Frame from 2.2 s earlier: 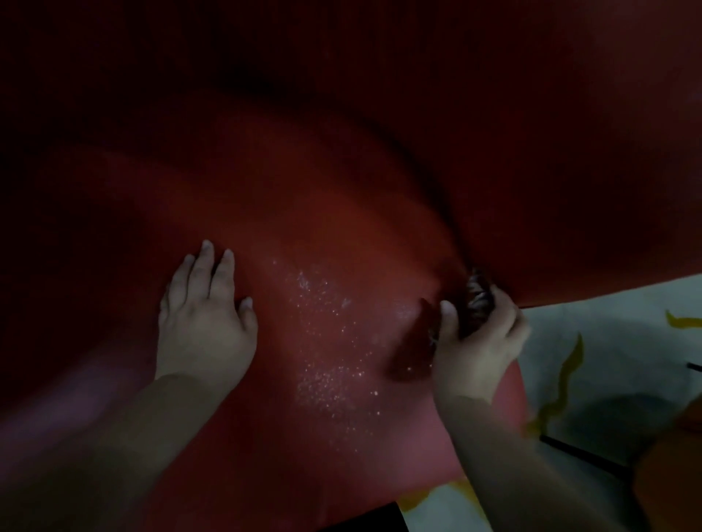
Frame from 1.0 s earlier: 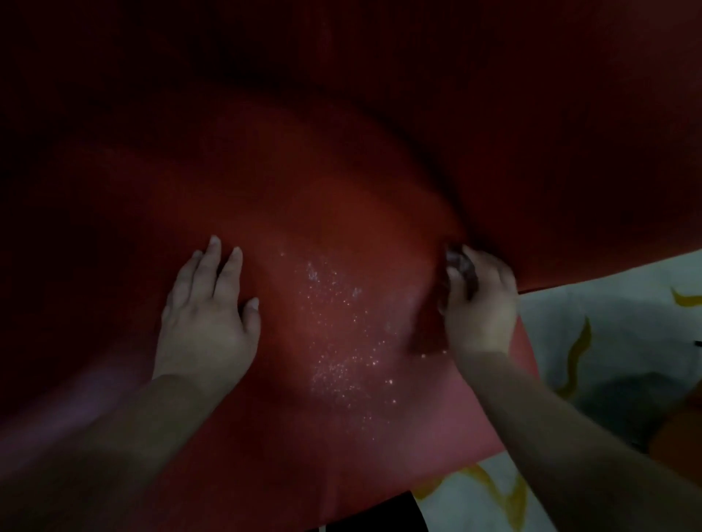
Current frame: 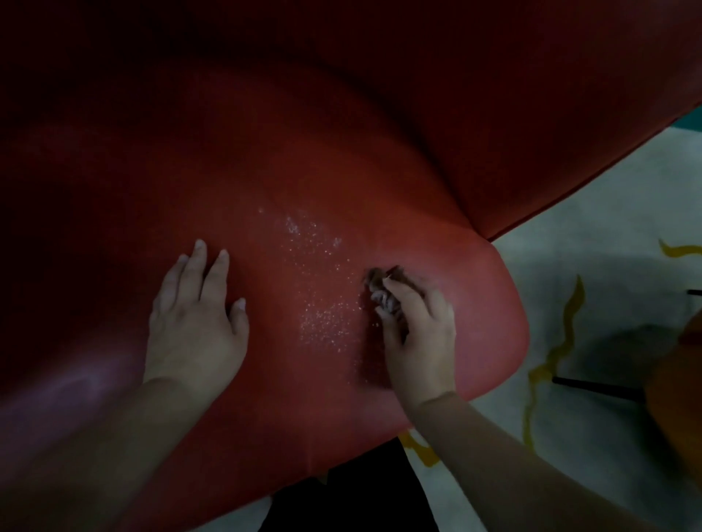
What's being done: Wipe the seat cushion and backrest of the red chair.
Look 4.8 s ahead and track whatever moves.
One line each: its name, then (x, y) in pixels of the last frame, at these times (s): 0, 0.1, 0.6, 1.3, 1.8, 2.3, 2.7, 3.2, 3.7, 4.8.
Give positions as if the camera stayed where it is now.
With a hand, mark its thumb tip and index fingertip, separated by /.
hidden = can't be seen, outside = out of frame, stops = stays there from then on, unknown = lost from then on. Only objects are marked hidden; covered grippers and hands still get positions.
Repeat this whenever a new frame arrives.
brown patterned cloth: (388, 296) (414, 282) (372, 207) (313, 238) (293, 235) (289, 240) (326, 290) (381, 302) (391, 325) (446, 315)
left hand: (238, 301)/(218, 254) (236, 299)/(217, 254) (237, 300)/(218, 253) (229, 309)/(206, 264) (226, 318)/(202, 274) (229, 349)/(207, 299) (233, 376)/(212, 321) (222, 387)/(201, 334) (206, 397)/(178, 347) (253, 370)/(234, 322)
right hand: (386, 311)/(387, 279) (415, 296)/(423, 267) (364, 209)/(383, 177) (314, 247)/(309, 213) (297, 246)/(284, 215) (294, 250)/(277, 222) (333, 301)/(317, 271) (377, 313)/(376, 280) (390, 335)/(390, 303) (440, 325)/(456, 296)

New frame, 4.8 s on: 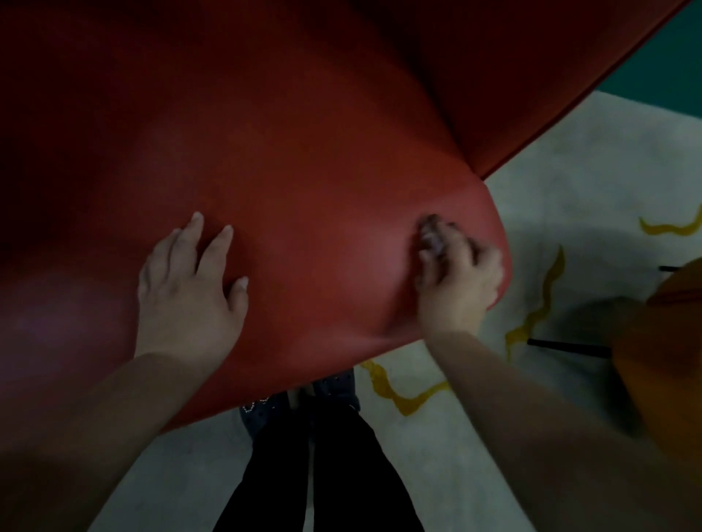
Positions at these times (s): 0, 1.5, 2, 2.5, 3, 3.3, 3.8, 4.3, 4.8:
brown patterned cloth: (434, 241) (283, 242) hidden hidden hidden hidden hidden hidden hidden
left hand: (241, 279)/(222, 229) outside unknown
right hand: (428, 250)/(446, 222) (275, 263)/(250, 211) unknown

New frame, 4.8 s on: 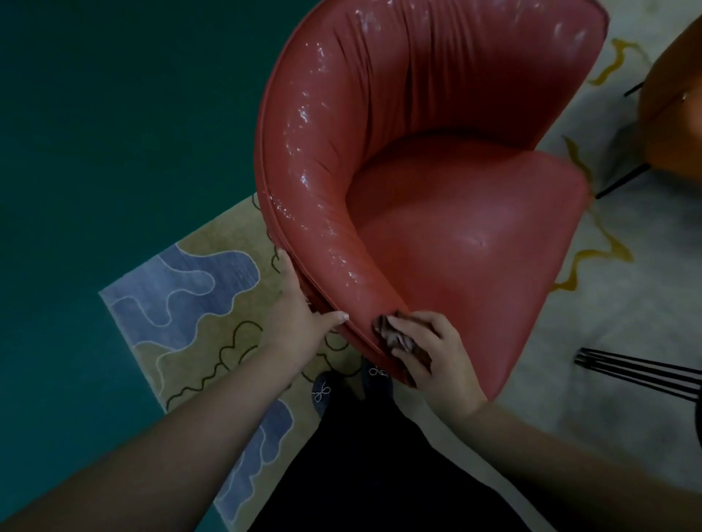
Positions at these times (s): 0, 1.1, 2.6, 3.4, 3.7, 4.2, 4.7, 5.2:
brown patterned cloth: (398, 338) (333, 253) (308, 230) (295, 199) (285, 173) (289, 187) (281, 173) (283, 162)
left hand: (347, 313)/(278, 246) (339, 302)/(274, 234) (312, 265)/(272, 201) (287, 229)/(272, 171) (285, 225)/(267, 166) (287, 225)/(276, 174) (288, 230)/(273, 178) (290, 229)/(275, 182)
right hand: (395, 350)/(390, 318) (339, 266)/(322, 244) (319, 252)/(292, 237) (304, 216)/(282, 205) (292, 190)/(273, 182) (293, 204)/(277, 196) (276, 185)/(269, 162) (283, 176)/(269, 163)

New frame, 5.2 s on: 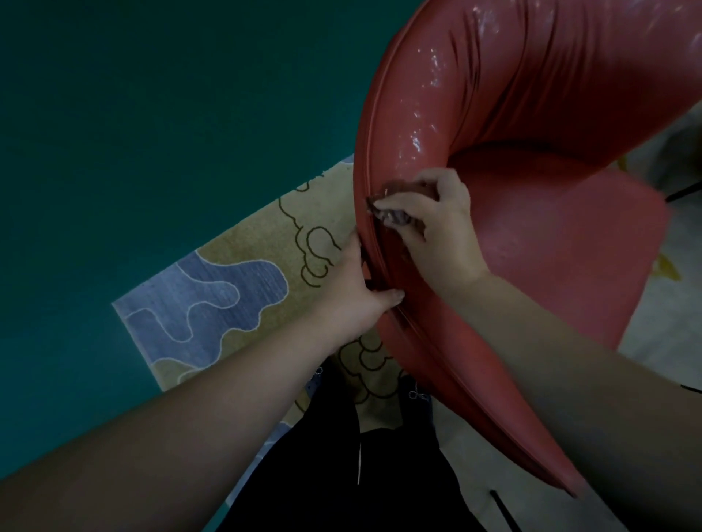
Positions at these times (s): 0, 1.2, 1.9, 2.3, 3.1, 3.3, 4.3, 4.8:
brown patterned cloth: (399, 205) (401, 114) (412, 145) (444, 139) (470, 101) (456, 120) (444, 21) (459, 22)
left hand: (405, 289)/(379, 225) (390, 208)/(365, 109) (392, 126)/(391, 40) (405, 68)/(389, 30) (402, 63)/(388, 28) (403, 62)/(390, 28) (397, 59)/(389, 30) (397, 60)/(390, 28)
right hand: (396, 222)/(382, 206) (393, 126)/(382, 104) (397, 155)/(394, 129) (431, 137)/(449, 109) (465, 91)/(469, 82) (443, 121)/(456, 98) (422, 22)/(429, 9) (438, 21)/(445, 11)

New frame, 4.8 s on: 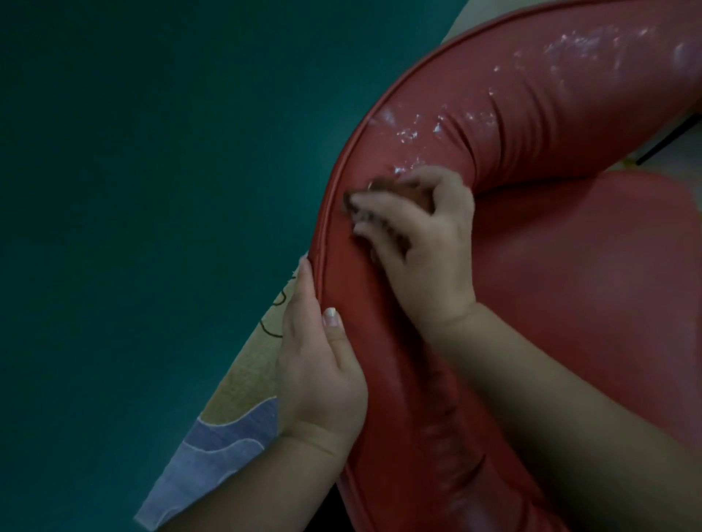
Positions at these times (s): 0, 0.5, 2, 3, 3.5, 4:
brown patterned cloth: (388, 206) (439, 249) (411, 212) (376, 136) (371, 120) (449, 117)
left hand: (329, 307)/(301, 255) (336, 223)/(314, 189) (341, 155)/(340, 145) (339, 150)/(346, 155) (334, 156)/(343, 169) (402, 168)/(385, 118)
right hand: (360, 217)/(363, 198) (418, 243)/(431, 212) (392, 222)/(389, 190) (361, 131)/(357, 110) (363, 120)/(356, 97) (443, 125)/(457, 84)

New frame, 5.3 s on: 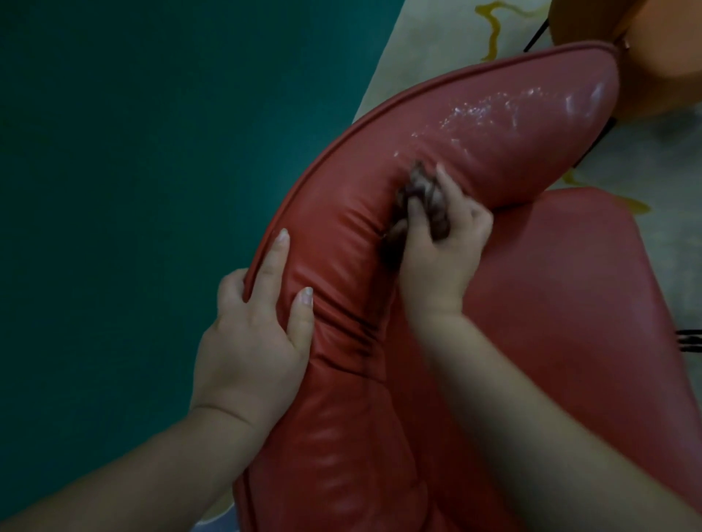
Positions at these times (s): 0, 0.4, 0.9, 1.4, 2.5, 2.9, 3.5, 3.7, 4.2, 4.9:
brown patterned cloth: (418, 208) (395, 287) (428, 365) (410, 329) (455, 194) (444, 148) (461, 114) (421, 129) (487, 114) (578, 166)
left hand: (312, 295)/(286, 230) (305, 291)/(283, 231) (297, 288)/(282, 231) (258, 253)/(271, 193) (446, 92)/(470, 66) (446, 95)/(482, 61) (442, 92)/(485, 58) (440, 92)/(485, 59) (475, 74)/(502, 59) (540, 52)/(570, 30)
right hand: (410, 207)/(436, 171) (386, 284)/(401, 245) (413, 365)/(425, 334) (395, 317)/(425, 289) (455, 181)/(495, 173) (432, 140)/(482, 134) (445, 121)/(479, 94) (413, 140)/(437, 104) (480, 124)/(508, 90) (582, 154)/(595, 162)

